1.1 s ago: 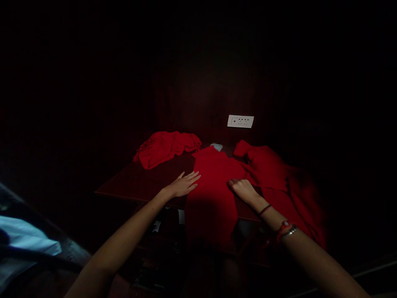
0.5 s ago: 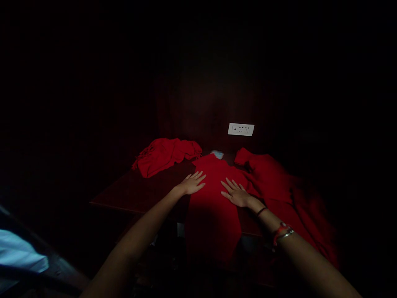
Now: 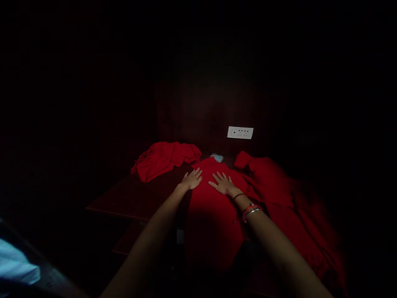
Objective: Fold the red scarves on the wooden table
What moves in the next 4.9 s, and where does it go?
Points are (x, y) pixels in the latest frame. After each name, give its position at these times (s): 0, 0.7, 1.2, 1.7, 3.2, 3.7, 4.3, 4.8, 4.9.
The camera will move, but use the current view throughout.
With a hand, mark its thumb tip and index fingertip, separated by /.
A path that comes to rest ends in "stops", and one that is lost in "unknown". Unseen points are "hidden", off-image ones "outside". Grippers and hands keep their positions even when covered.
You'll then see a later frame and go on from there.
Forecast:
long red scarf-like garment: (213, 200) (213, 200) (213, 200) (214, 198) (201, 193) stops
left hand: (202, 177)/(202, 171) (203, 178)/(201, 172) (201, 178)/(200, 172) (218, 186)/(217, 177) (201, 188)/(202, 179) unknown
right hand: (209, 182)/(214, 174) (222, 180)/(225, 174) (217, 184)/(218, 177) (265, 182)/(265, 184) (294, 150)/(293, 150) (221, 185)/(222, 179) (292, 187)/(284, 180) (228, 189)/(227, 181) (238, 189)/(237, 182)

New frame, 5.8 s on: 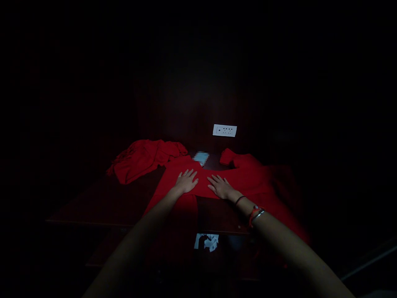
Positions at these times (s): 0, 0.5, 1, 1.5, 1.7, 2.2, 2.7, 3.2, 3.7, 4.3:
left hand: (198, 180)/(196, 173) (191, 174)/(185, 168) (185, 174)/(179, 168) (195, 180)/(194, 172) (195, 180)/(194, 173) (194, 180)/(194, 173) (193, 177)/(189, 171) (166, 177)/(168, 170) (171, 179)/(175, 174) (167, 174)/(164, 177)
right hand: (210, 184)/(209, 176) (220, 178)/(220, 170) (205, 179)/(206, 173) (222, 184)/(222, 177) (248, 182)/(246, 174) (215, 184)/(213, 174) (226, 181)/(222, 172) (199, 180)/(202, 173) unknown

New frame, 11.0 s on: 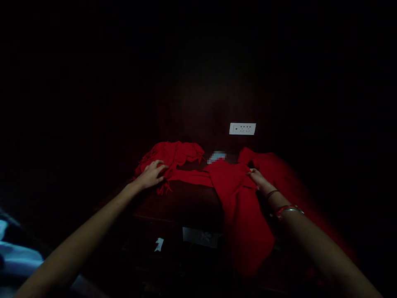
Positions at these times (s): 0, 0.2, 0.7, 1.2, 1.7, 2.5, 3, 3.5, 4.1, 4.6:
long red scarf-like garment: (237, 196) (238, 198) (243, 178) (239, 198) (236, 197) (229, 189) (235, 198) (234, 202) (249, 199) (238, 201)
left hand: (162, 174)/(167, 165) (168, 182)/(176, 171) (145, 155)/(147, 153) unknown
right hand: (245, 175)/(247, 173) (247, 177)/(248, 174) (254, 152)/(256, 150) (245, 178)/(247, 172) (227, 168)/(225, 164) (221, 154)/(220, 153) (232, 180)/(231, 172) (214, 198)/(220, 192) (257, 163)/(254, 163) (226, 169)/(225, 171)

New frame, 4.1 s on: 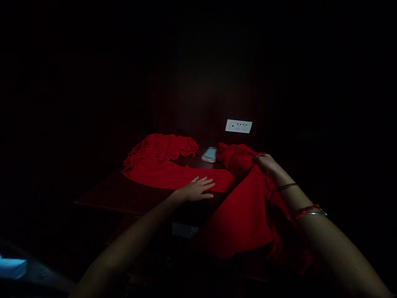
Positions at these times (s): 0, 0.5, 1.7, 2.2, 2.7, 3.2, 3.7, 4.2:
long red scarf-like garment: (241, 196) (230, 198) (219, 190) (214, 188) stops
left hand: (212, 197)/(215, 185) (203, 189)/(200, 174) (206, 155)/(202, 149) (210, 164)/(198, 151) (198, 162)/(202, 162) (199, 167)/(197, 159) (200, 167)/(195, 156) (200, 167)/(194, 157)
right hand: (252, 161)/(249, 162) (221, 166)/(220, 168) (220, 164)/(220, 162) (222, 160)/(222, 154) (214, 171)/(217, 164) (218, 165)/(217, 165) (217, 164)/(217, 163) unknown

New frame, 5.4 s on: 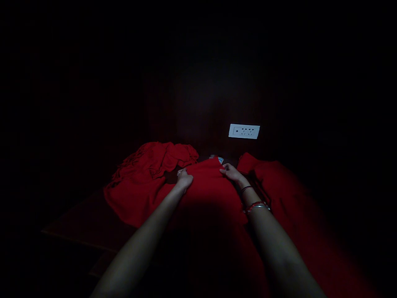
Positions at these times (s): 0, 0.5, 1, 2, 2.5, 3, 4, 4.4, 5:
long red scarf-like garment: (210, 204) (208, 207) (207, 203) (208, 205) (208, 207) (209, 209) (217, 208) (217, 212) (223, 220)
right hand: (222, 169)/(221, 168) (219, 176)/(214, 169) (212, 157)/(214, 155) (217, 171)/(217, 165) (219, 181)/(218, 177) (213, 195)/(216, 182) (224, 183)/(225, 177) (212, 236)/(215, 213) (220, 216)/(218, 213)

